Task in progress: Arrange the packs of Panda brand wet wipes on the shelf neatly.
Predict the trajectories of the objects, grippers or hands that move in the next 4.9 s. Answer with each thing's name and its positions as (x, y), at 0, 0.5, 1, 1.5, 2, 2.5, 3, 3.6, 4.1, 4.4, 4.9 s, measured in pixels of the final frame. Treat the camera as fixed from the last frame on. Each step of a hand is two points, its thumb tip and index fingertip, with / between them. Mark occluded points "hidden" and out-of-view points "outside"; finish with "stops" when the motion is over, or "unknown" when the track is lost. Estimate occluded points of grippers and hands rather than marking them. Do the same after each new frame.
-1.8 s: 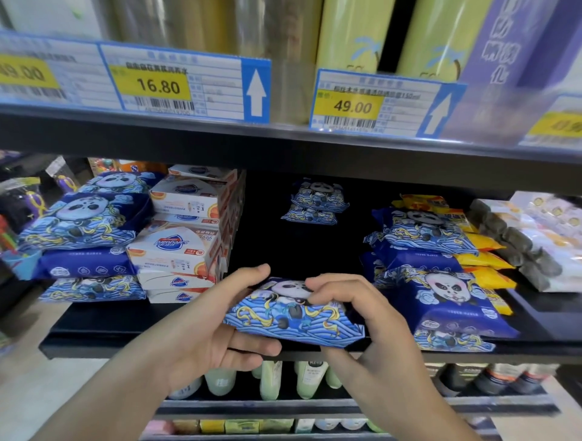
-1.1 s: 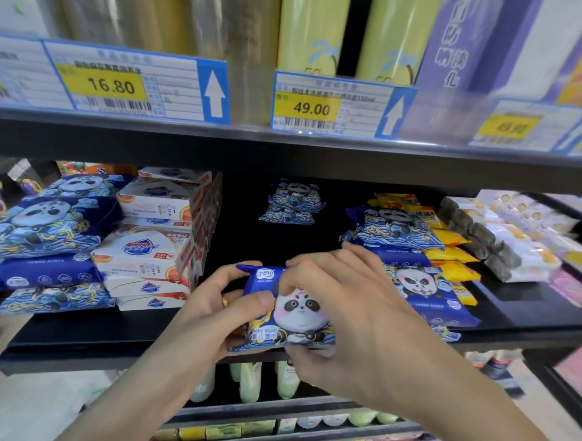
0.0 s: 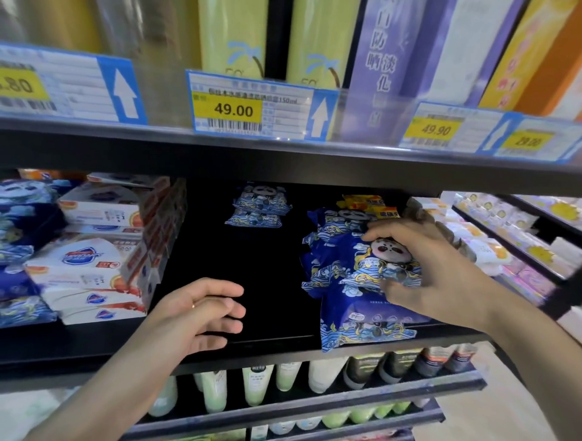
blue panda wet wipes pack: (387, 264) (354, 261) stops
blue panda wet wipes pack: (263, 198) (263, 198) (246, 199) (240, 207) (233, 253) (216, 300) (195, 280) (209, 296) (229, 293) (227, 287) (219, 277)
left hand: (225, 304)/(244, 297) (232, 318)/(238, 298) (222, 321)/(231, 298) (222, 315)/(227, 294) (165, 263)/(193, 267) (209, 301)/(212, 285) (191, 308)/(172, 269) (172, 324)/(165, 275) (133, 323)/(149, 254) (142, 301)/(149, 262) (136, 274)/(179, 306)
right hand: (389, 290)/(364, 242) (276, 230)/(274, 208) (254, 205)/(249, 206) (238, 225)/(244, 207) (239, 295)/(221, 221) (204, 347)/(199, 252) (241, 231)/(255, 219) (215, 251)/(212, 282) (252, 290)/(253, 300) (236, 287)/(237, 271) (238, 306)/(223, 260)

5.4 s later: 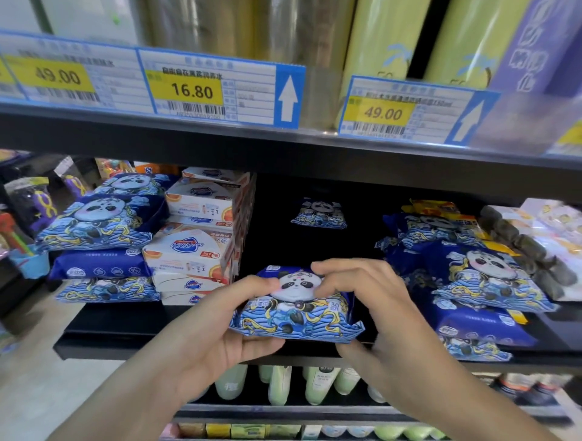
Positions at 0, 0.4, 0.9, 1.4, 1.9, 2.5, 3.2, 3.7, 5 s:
blue panda wet wipes pack: (296, 307) (296, 302) (304, 256) (275, 252) stops
blue panda wet wipes pack: (319, 214) (319, 214) (319, 214) (319, 214) (315, 211) (316, 218) (292, 228) (296, 284) (312, 326)
left hand: (296, 295)/(262, 305) (282, 296)/(279, 278) (277, 302)/(275, 269) (291, 316)/(294, 287) (294, 316)/(297, 296) (294, 315)/(297, 292) (264, 285)/(282, 277) (300, 289)/(293, 280) (295, 345)/(299, 294)
right hand: (340, 338)/(315, 294) (305, 349)/(305, 293) (311, 274)/(301, 232) (280, 267)/(270, 237) (321, 226)/(319, 194) (318, 236)/(323, 199) (299, 252)/(307, 207) (308, 323)/(297, 249) (317, 292)/(306, 323)

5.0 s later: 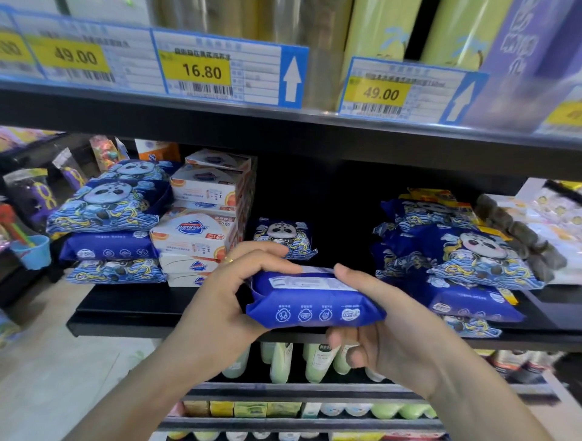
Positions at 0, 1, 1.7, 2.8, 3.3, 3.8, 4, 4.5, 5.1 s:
blue panda wet wipes pack: (283, 238) (283, 238) (283, 238) (282, 241) (284, 242) (306, 214) (309, 208) (316, 202) (316, 207)
blue panda wet wipes pack: (314, 298) (324, 263) (306, 302) (340, 221) (335, 189) (327, 173) (325, 172) (322, 172) (315, 187)
left hand: (297, 318)/(301, 269) (245, 251)/(262, 265) (263, 284)/(264, 302) (290, 269)/(291, 228) (282, 245)/(297, 214) (311, 212)/(316, 194) (316, 211)/(321, 196) (320, 204)/(320, 197) (321, 249)/(306, 233)
right hand: (318, 268)/(307, 300) (345, 295)/(343, 251) (336, 333)/(324, 295) (344, 242)/(336, 196) (342, 200)/(327, 183) (330, 181)/(329, 186) (329, 180)/(330, 189) (322, 181)/(325, 163) (319, 193)/(312, 177)

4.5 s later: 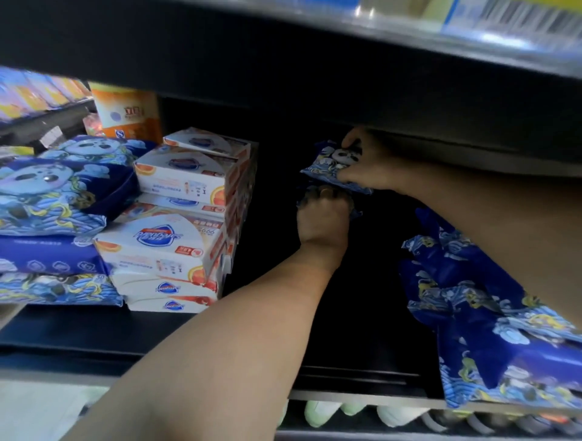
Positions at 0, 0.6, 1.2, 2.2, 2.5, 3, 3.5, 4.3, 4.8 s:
blue panda wet wipes pack: (541, 318) (541, 318) (541, 318) (550, 293) (549, 288) (520, 221) (352, 165) (337, 162) (337, 167)
blue panda wet wipes pack: (338, 166) (329, 184) (336, 186) stops
blue panda wet wipes pack: (450, 238) (450, 238) (450, 238) (492, 233) (493, 231) (396, 228) (345, 235) (348, 227) (392, 239)
left hand: (333, 206)/(333, 197) (334, 265)/(314, 241) (388, 274)/(380, 250) (473, 252)/(466, 206) (474, 246)/(465, 207) (376, 243)/(367, 198) (324, 248)/(322, 209) (327, 233)/(322, 201) (465, 238)/(452, 207)
right hand: (338, 177)/(342, 155) (333, 192)/(325, 172) (439, 233)/(427, 202) outside/(581, 271) outside/(577, 269) (566, 246)/(548, 206) (372, 182)/(371, 178) (361, 170)/(358, 170) (531, 260)/(509, 243)

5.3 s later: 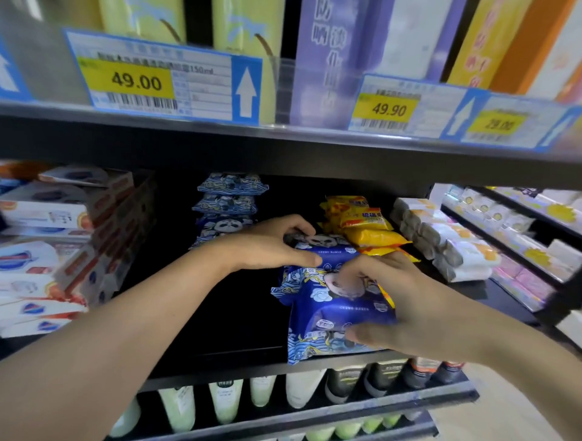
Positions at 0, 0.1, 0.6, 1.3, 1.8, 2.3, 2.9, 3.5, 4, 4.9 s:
blue panda wet wipes pack: (322, 249) (322, 249) (256, 234) (226, 262) (223, 261) (219, 272) stops
blue panda wet wipes pack: (346, 300) (345, 296) (332, 246) (229, 211) (227, 213) (230, 214) (230, 214) (230, 214) (230, 214) hidden
blue panda wet wipes pack: (291, 283) (291, 283) (291, 283) (291, 283) (291, 283) (291, 283) (314, 276) (235, 241) (232, 251) (222, 251)
blue panda wet wipes pack: (332, 344) (332, 344) (332, 344) (332, 344) (332, 344) (332, 344) (336, 327) (335, 279) (242, 190) (226, 194)
left hand: (320, 261)/(317, 237) (321, 261)/(318, 236) (258, 243)/(254, 212) (215, 279)/(216, 244) (219, 271)/(217, 235) (311, 268)/(320, 241) (307, 292)/(327, 257) (227, 262)/(241, 219) (218, 265)/(232, 225) (195, 265)/(201, 209)
right hand: (347, 335)/(339, 282) (345, 330)/(340, 285) (344, 275)/(338, 232) (230, 225)/(227, 198) (230, 226)/(231, 197) (324, 294)/(319, 270) (339, 359)/(330, 300) (340, 310)/(332, 256) (236, 201)/(246, 181) (210, 204)/(212, 179)

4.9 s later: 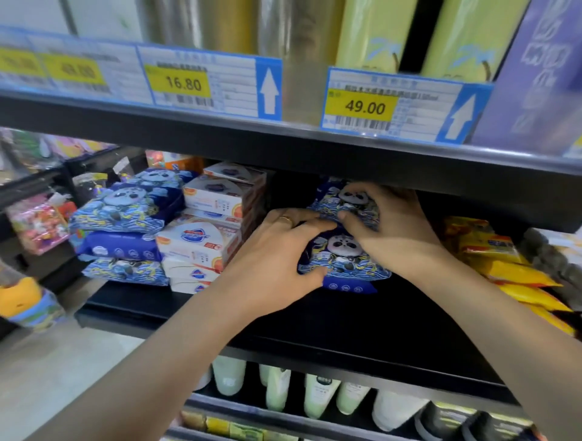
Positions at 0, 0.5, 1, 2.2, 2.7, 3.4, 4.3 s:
blue panda wet wipes pack: (123, 208) (123, 208) (120, 209) (116, 222) (141, 256) (369, 230) (348, 229)
blue panda wet wipes pack: (159, 179) (159, 179) (159, 179) (141, 176) (56, 211) (336, 316) (345, 308)
left hand: (325, 265)/(336, 214) (122, 237)/(127, 204) (42, 220)/(61, 184) (129, 197)/(140, 160) (56, 244)/(57, 186) (341, 346)/(334, 276) (349, 330)/(342, 262)
right hand: (342, 211)/(344, 187) (166, 207)/(167, 188) (101, 229)/(111, 175) (94, 254)/(93, 184) (115, 292)/(110, 212) (364, 256)/(368, 208) (343, 249)/(350, 192)

